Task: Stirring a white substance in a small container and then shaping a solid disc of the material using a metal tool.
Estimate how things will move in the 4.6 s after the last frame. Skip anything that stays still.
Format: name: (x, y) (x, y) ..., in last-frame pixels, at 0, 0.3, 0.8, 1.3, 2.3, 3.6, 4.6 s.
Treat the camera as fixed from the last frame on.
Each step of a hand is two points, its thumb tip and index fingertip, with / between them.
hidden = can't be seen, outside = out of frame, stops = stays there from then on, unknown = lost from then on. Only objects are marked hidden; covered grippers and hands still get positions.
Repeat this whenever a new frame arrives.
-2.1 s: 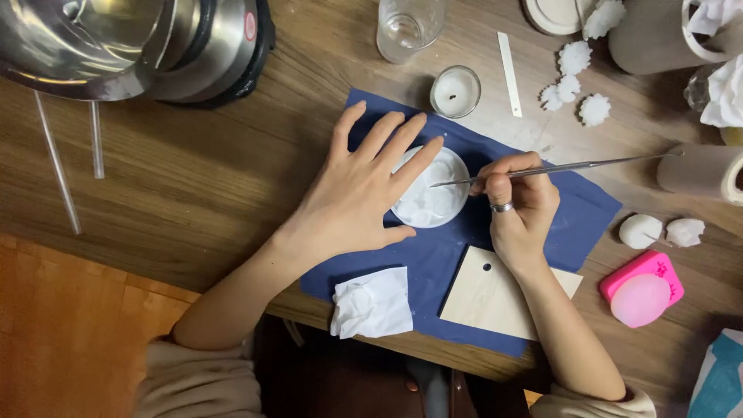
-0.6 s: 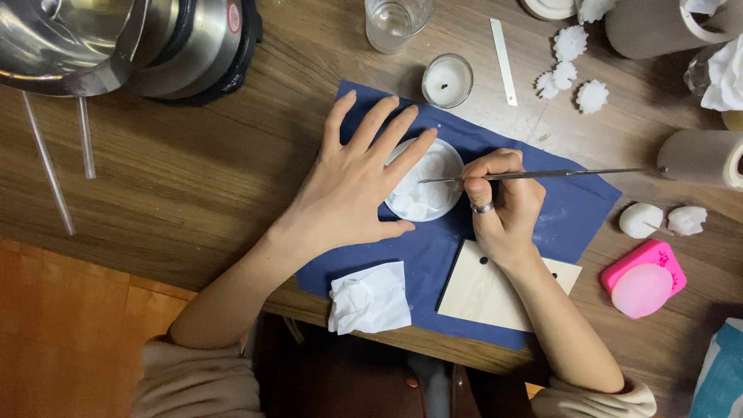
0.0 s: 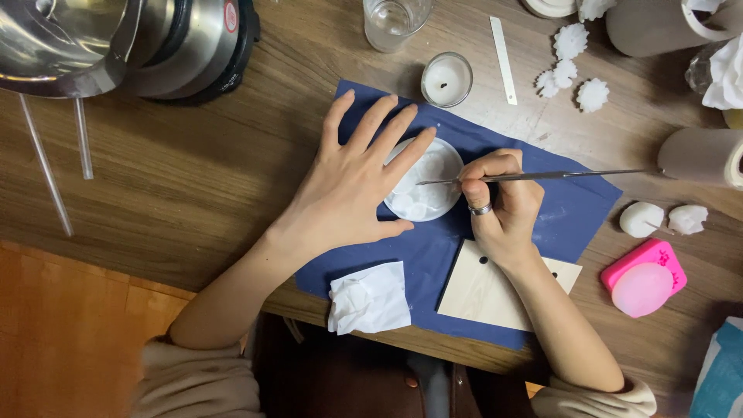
thin metal sculpting tool: (539, 175) (542, 173) (543, 172) (547, 173) (548, 173) (565, 172) (569, 168)
right hand: (473, 178)/(467, 180) (476, 174)/(470, 177) (479, 173)/(472, 178) (483, 169)/(477, 177) (483, 169)/(475, 179) (499, 165)/(492, 176) (507, 164)/(492, 176)

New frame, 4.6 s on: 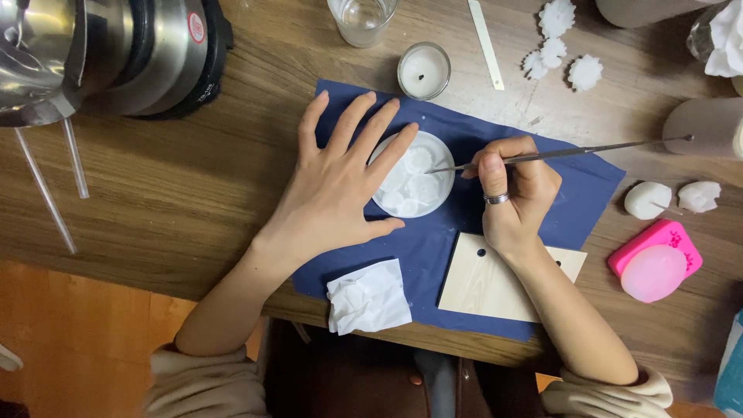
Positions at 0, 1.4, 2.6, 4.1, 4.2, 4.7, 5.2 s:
thin metal sculpting tool: (557, 153) (563, 151) (575, 159) (541, 189) (507, 188) (498, 218) (475, 238)
left hand: (403, 224)/(412, 125) (418, 177)/(422, 167) outside unknown
right hand: (492, 154)/(480, 167) (527, 156)/(511, 161) (541, 154)/(523, 158) (493, 168)/(496, 176) (490, 174)/(479, 172) (453, 195)/(470, 202) (432, 209)/(440, 205)

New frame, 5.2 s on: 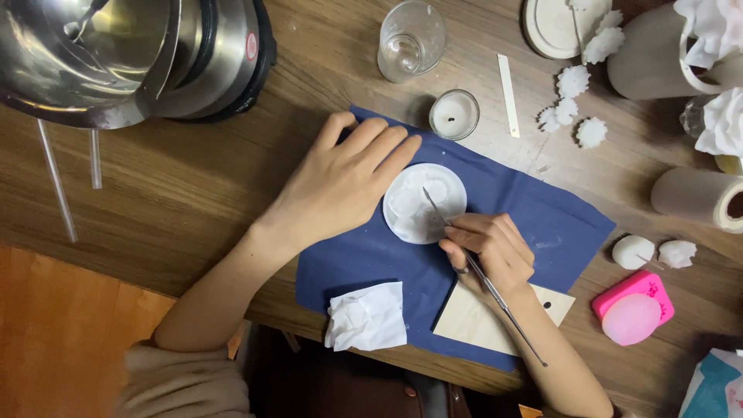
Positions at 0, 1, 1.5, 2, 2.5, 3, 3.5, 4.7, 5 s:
left hand: (383, 159)/(412, 141) (373, 156)/(389, 162) stops

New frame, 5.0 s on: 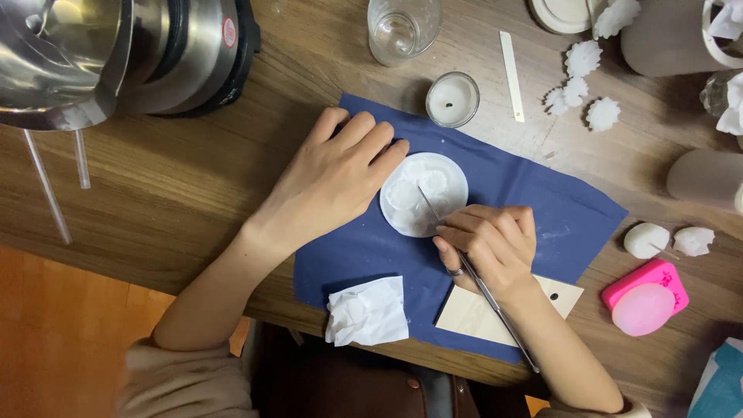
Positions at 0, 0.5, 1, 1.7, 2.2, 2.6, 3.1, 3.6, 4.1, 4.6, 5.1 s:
thin metal sculpting tool: (478, 279) (476, 279) (476, 281) (478, 285) (490, 288) (484, 285) (438, 308) (429, 310) (430, 310) (430, 311) (480, 306)
left hand: (367, 146)/(384, 157) (367, 148)/(386, 156) (371, 148)/(387, 154) (370, 149)/(389, 153) (370, 152)/(393, 151) (398, 241)/(427, 141) (410, 234)/(409, 160) (414, 235)/(399, 173) (413, 235)/(399, 171) (412, 234)/(400, 172) (411, 235)/(409, 154)
right hand: (442, 235)/(443, 233) (441, 238)/(444, 236) (444, 240)/(444, 237) (445, 242)/(444, 240) (458, 244)/(453, 241) (456, 259)/(448, 240) (414, 269)/(427, 258) (406, 266)/(423, 257) (408, 266)/(423, 257) (408, 267)/(422, 258) (456, 281)/(448, 267)

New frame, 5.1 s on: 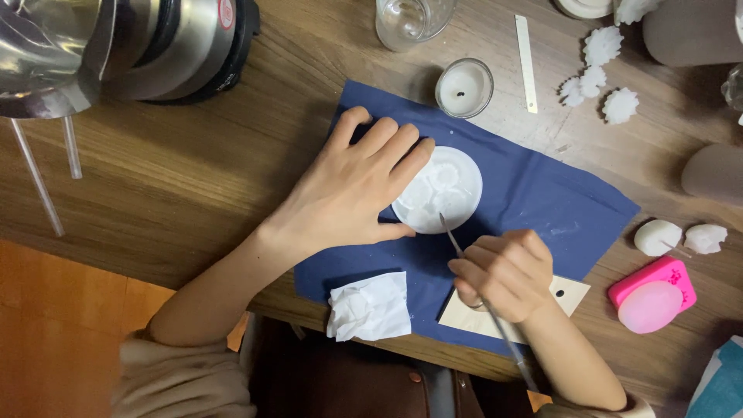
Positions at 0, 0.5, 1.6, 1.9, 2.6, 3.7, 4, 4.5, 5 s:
thin metal sculpting tool: (488, 304) (548, 288) (494, 307) (488, 304) (489, 303) (492, 301) (492, 304) (494, 313) (499, 304)
left hand: (417, 229)/(417, 145) (422, 230)/(429, 122) (433, 222)/(420, 137) stops
right hand: (463, 278)/(455, 263) (504, 244)/(486, 240) (455, 272)/(454, 250) (448, 271)/(449, 247) (447, 270)/(449, 246) (455, 263)/(452, 243) (455, 266)/(453, 247) (464, 274)/(458, 257) (470, 263)/(459, 249)

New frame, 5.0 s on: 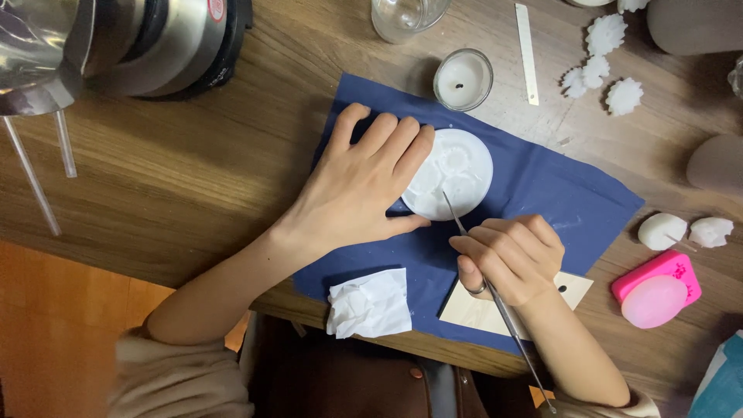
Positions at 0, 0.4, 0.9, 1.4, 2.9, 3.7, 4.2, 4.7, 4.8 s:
thin metal sculpting tool: (498, 301) (496, 301) (496, 302) (497, 306) (581, 216) (579, 224) (576, 223) (601, 221) (602, 225)
left hand: (431, 219)/(420, 130) (432, 219)/(419, 131) (429, 221)/(418, 130) (429, 220)/(417, 130) (448, 201)/(452, 187) (473, 230)/(481, 235) (474, 232)/(473, 241) unknown
right hand: (468, 259)/(458, 244) (467, 258)/(458, 245) (466, 258)/(458, 247) (469, 259)/(459, 251) (555, 204)/(526, 212) (540, 221)/(500, 226) (550, 216)/(511, 224) (572, 204)/(547, 220) (573, 206)/(548, 221)

